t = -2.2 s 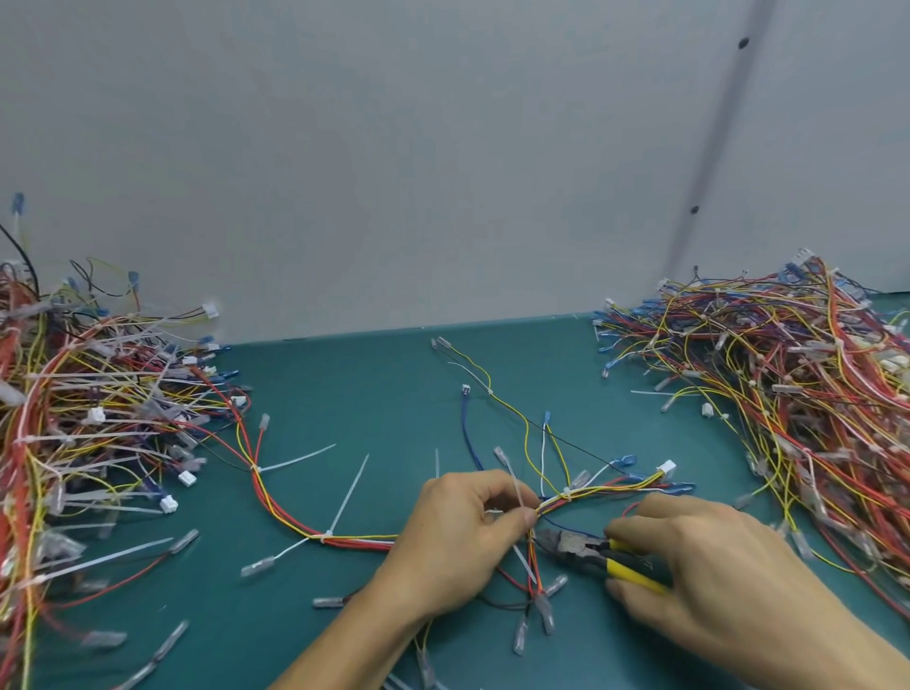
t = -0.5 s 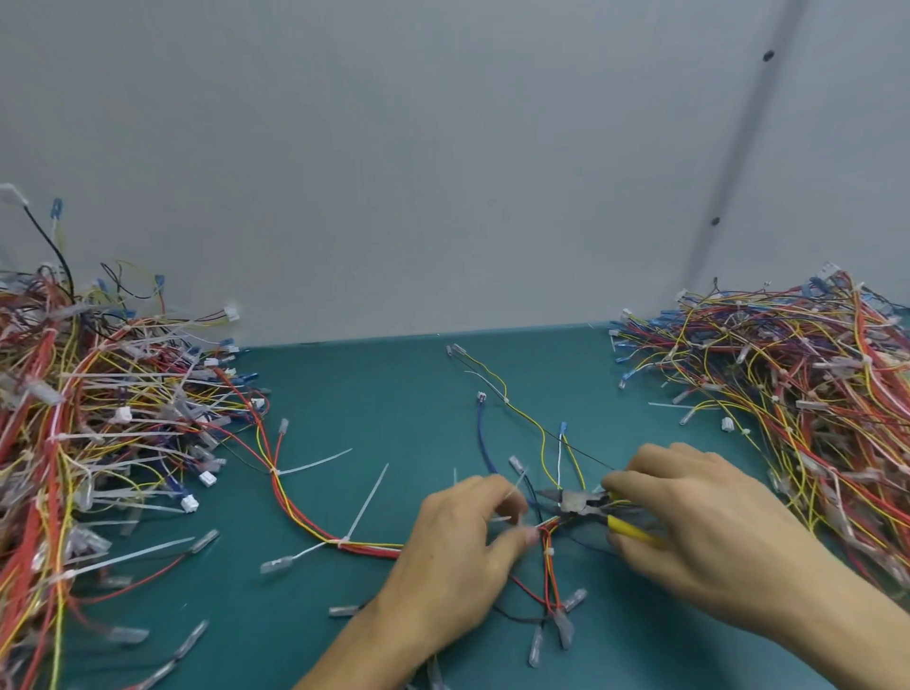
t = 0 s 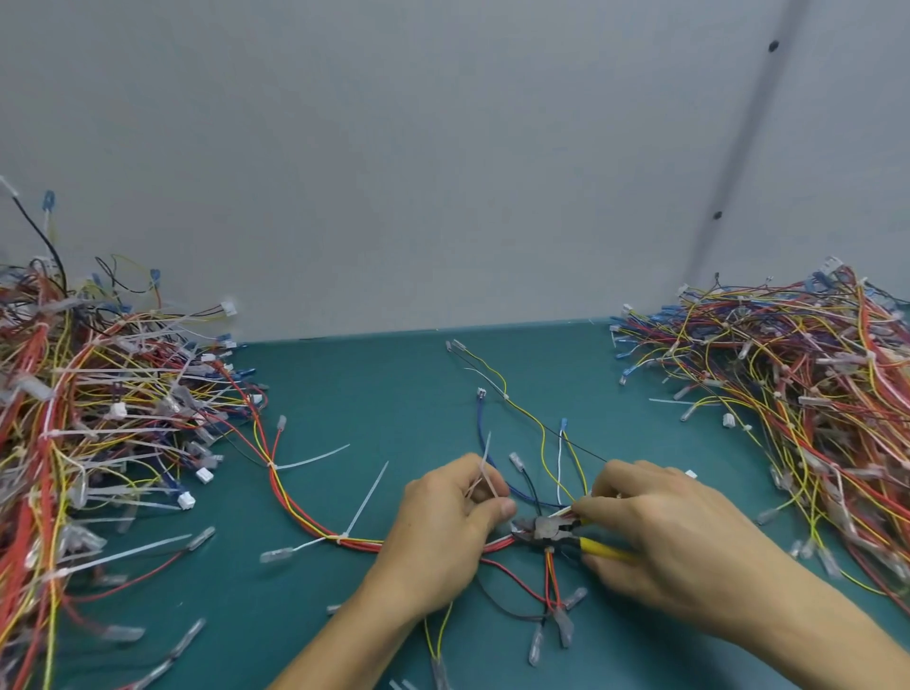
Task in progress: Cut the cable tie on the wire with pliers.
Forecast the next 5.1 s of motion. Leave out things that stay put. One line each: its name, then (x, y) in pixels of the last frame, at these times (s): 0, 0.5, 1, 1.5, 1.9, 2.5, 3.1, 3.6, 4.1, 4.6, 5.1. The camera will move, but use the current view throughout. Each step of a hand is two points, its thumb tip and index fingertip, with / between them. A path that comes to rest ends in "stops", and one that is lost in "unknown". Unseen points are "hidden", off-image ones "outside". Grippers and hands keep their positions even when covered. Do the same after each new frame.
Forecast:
yellow-handled cutting pliers: (572, 538) (572, 539) (570, 540) (571, 541) (559, 497) (523, 547) (517, 554) (518, 558) (464, 569) (555, 567) (500, 565)
red and yellow wire harness: (492, 546) (489, 548) (488, 548) (485, 549) (450, 555) (456, 559) (453, 562) (453, 567) (416, 568) (506, 587) (487, 585)
bunch of white cable tie tails: (485, 469) (478, 471) (477, 471) (465, 469) (368, 432) (446, 483) (442, 484) (442, 483) (296, 424) (383, 492) (412, 505)
left hand: (510, 497)/(505, 504) (509, 499)/(501, 502) (510, 501)/(505, 505) (503, 497)/(500, 495) (384, 460)/(409, 448) (462, 505)/(454, 527) (462, 510)/(457, 528) (461, 507)/(455, 527) (319, 432)/(330, 440) (368, 526)/(384, 519) (438, 543)/(423, 557)
right hand: (567, 541)/(556, 501) (571, 546)/(560, 515) (593, 568)/(594, 547) (596, 575)/(602, 558) (553, 517)/(552, 488) (515, 549)/(551, 555) (507, 552)/(541, 535) (514, 553)/(537, 544) (426, 614)/(463, 555) (555, 573)/(561, 554) (489, 570)/(509, 545)

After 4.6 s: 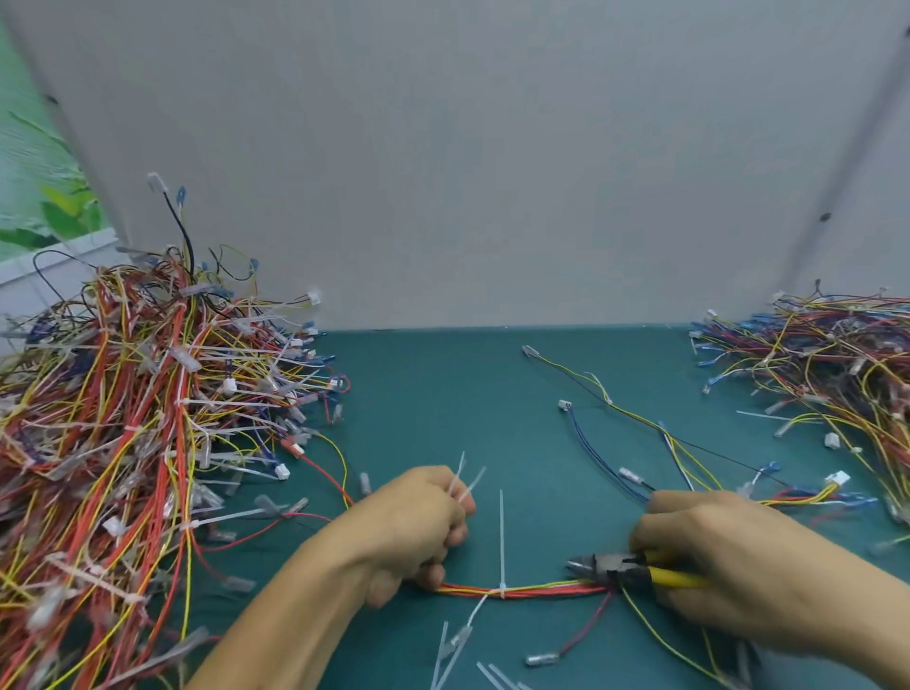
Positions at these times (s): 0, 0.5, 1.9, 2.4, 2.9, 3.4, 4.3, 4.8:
yellow-handled cutting pliers: (643, 573) (586, 564) (566, 567) (567, 574) (631, 566) (633, 570) (547, 515) (516, 540)
red and yellow wire harness: (590, 588) (572, 583) (491, 573) (489, 575) (560, 567) (561, 569) (598, 593) (485, 554)
bunch of white cable tie tails: (465, 481) (495, 496) (481, 486) (476, 481) (386, 404) (487, 485) (427, 487) (425, 489)
left hand: (449, 512)/(467, 507) (520, 536)/(507, 547) (513, 528)/(506, 529) (505, 513)/(495, 522) (397, 428)/(408, 431) (455, 470)/(458, 476) (442, 507)/(438, 496) (447, 526)/(438, 506)
right hand: (643, 580)/(649, 561) (577, 568)/(594, 546) (565, 557)/(578, 548) (568, 558)/(586, 556) (656, 557)/(641, 543) (667, 559)/(648, 548) (514, 537)/(573, 529) (483, 560)/(544, 551)

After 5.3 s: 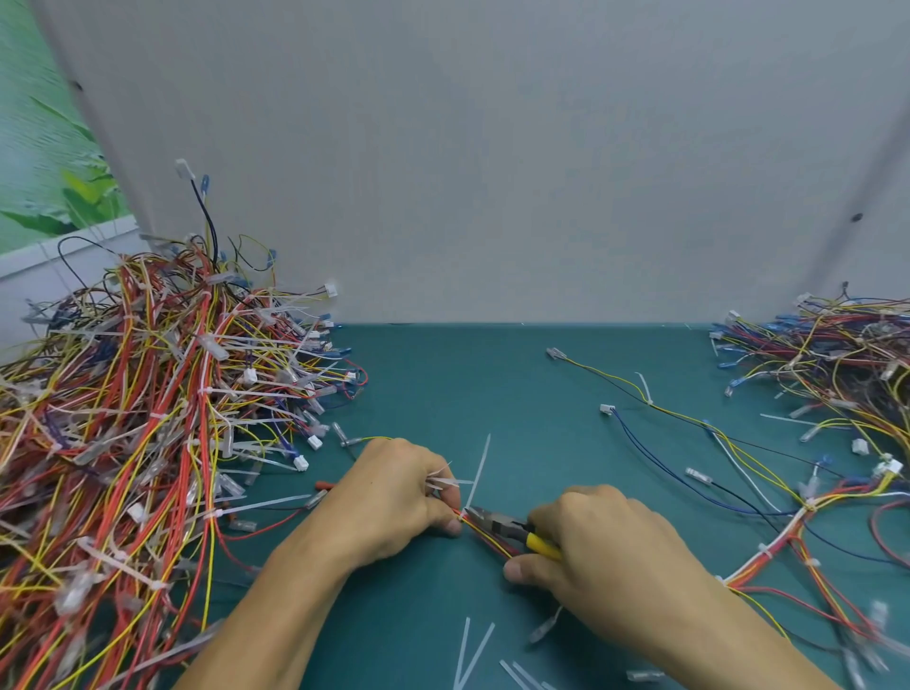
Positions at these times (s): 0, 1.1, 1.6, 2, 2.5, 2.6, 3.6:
yellow-handled cutting pliers: (529, 538) (569, 503) (683, 400) (633, 434) (591, 442) (606, 448) (598, 495)
red and yellow wire harness: (500, 549) (619, 595) (679, 599) (682, 603) (677, 653) stops
bunch of white cable tie tails: (444, 484) (457, 439) (468, 421) (496, 423) (498, 442) (493, 439) (504, 439)
left hand: (467, 524)/(454, 504) (475, 434)/(457, 473) (484, 439)/(506, 445) (544, 458)/(538, 433) (534, 460)/(543, 462) (528, 453)/(536, 458) (534, 455)/(529, 474)
right hand: (494, 557)/(551, 548) (541, 523)/(572, 509) (683, 410)/(691, 408) (639, 455)/(636, 445) (588, 463)/(590, 457) (620, 464)/(621, 466) (628, 483)/(623, 491)

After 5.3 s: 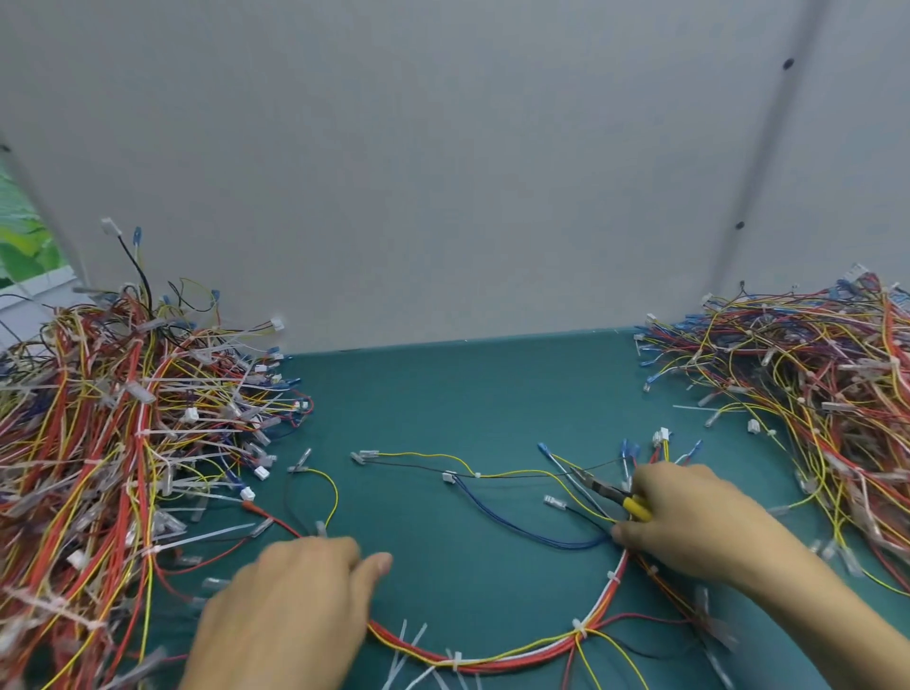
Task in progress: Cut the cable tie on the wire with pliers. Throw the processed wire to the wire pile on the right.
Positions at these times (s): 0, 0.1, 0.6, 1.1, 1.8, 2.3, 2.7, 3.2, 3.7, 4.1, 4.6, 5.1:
yellow-handled cutting pliers: (627, 502) (619, 502) (645, 348) (641, 339) (574, 348) (545, 365) (631, 384) (586, 335) (623, 312) (765, 137) (817, 78) (860, 30)
red and yellow wire harness: (562, 640) (566, 637) (532, 477) (519, 440) (503, 478) (505, 492) (522, 429) (542, 492) (573, 468) (595, 315) (725, 227) (846, 146)
left hand: (405, 546)/(356, 585) (383, 560)/(305, 601) (378, 389)/(381, 406) (400, 381)/(397, 366) (423, 377)/(433, 353) (440, 380)/(449, 351) (395, 373)/(386, 357) (463, 395)/(469, 378) (455, 399)/(458, 381) (472, 396)/(466, 400) (515, 437)/(497, 336) (495, 468)/(491, 452)
right hand: (604, 520)/(643, 509) (615, 517)/(639, 504) (606, 365)/(612, 363) (598, 351)/(600, 353) (539, 368)/(528, 352) (521, 379)/(508, 375) (598, 354)/(605, 349) (551, 348)/(556, 345) (591, 322)/(595, 320) (694, 171)/(721, 148) unknown

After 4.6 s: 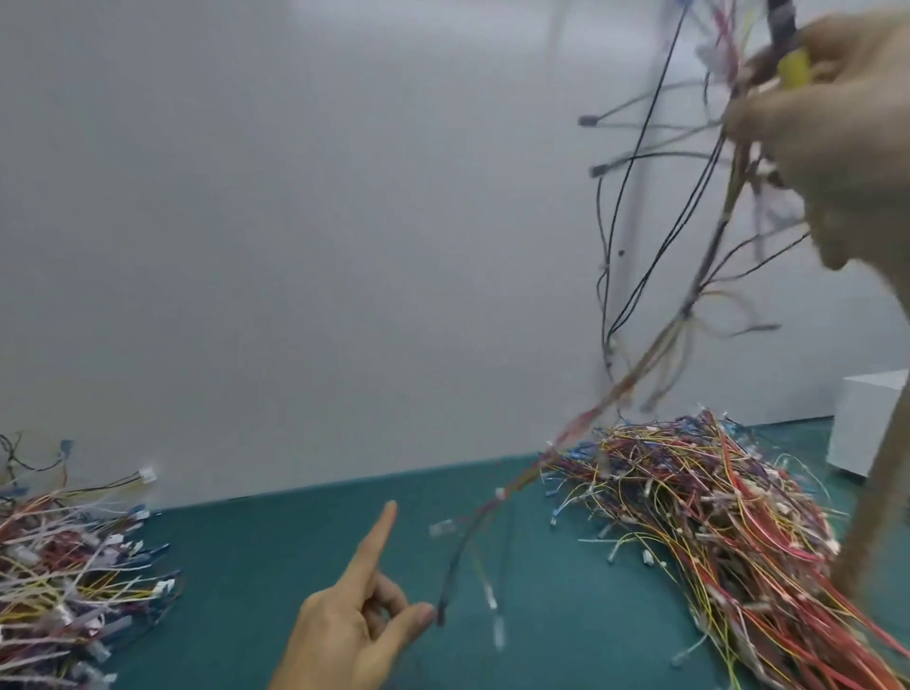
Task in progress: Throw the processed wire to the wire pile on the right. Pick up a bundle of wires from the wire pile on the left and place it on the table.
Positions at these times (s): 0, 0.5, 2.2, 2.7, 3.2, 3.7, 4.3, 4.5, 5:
yellow-handled cutting pliers: (640, 287) (660, 251) (469, 640) stops
red and yellow wire harness: (596, 390) (669, 325) hidden hidden hidden hidden hidden hidden hidden
left hand: (428, 619)/(405, 505) (407, 653)/(402, 631) outside outside unknown

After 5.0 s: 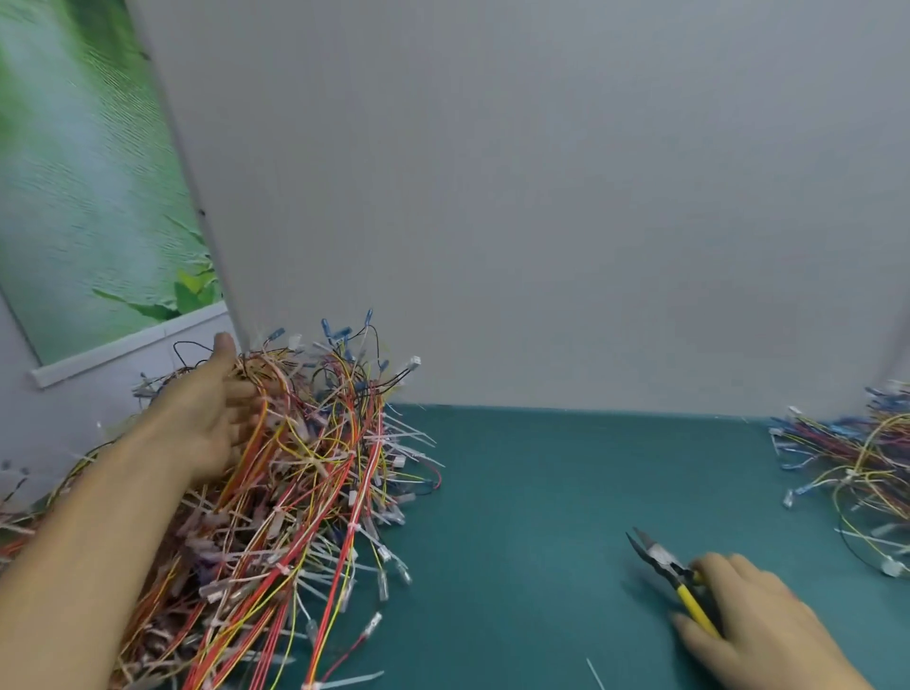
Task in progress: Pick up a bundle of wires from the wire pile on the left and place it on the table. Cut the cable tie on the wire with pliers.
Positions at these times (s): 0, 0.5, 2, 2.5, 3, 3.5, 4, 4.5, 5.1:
yellow-handled cutting pliers: (684, 588) (686, 588) (603, 227) (758, 244) outside (789, 327) (843, 382) (781, 621) (817, 581)
red and yellow wire harness: (256, 420) (186, 340) (622, 363) (727, 373) (840, 383) (650, 340) (674, 372) (653, 627) (644, 677)
left hand: (232, 335)/(277, 395) (222, 200)/(243, 218) (699, 455)/(590, 356) unknown
right hand: (650, 582)/(671, 554) (657, 585)/(671, 559) (557, 236)/(570, 249) unknown

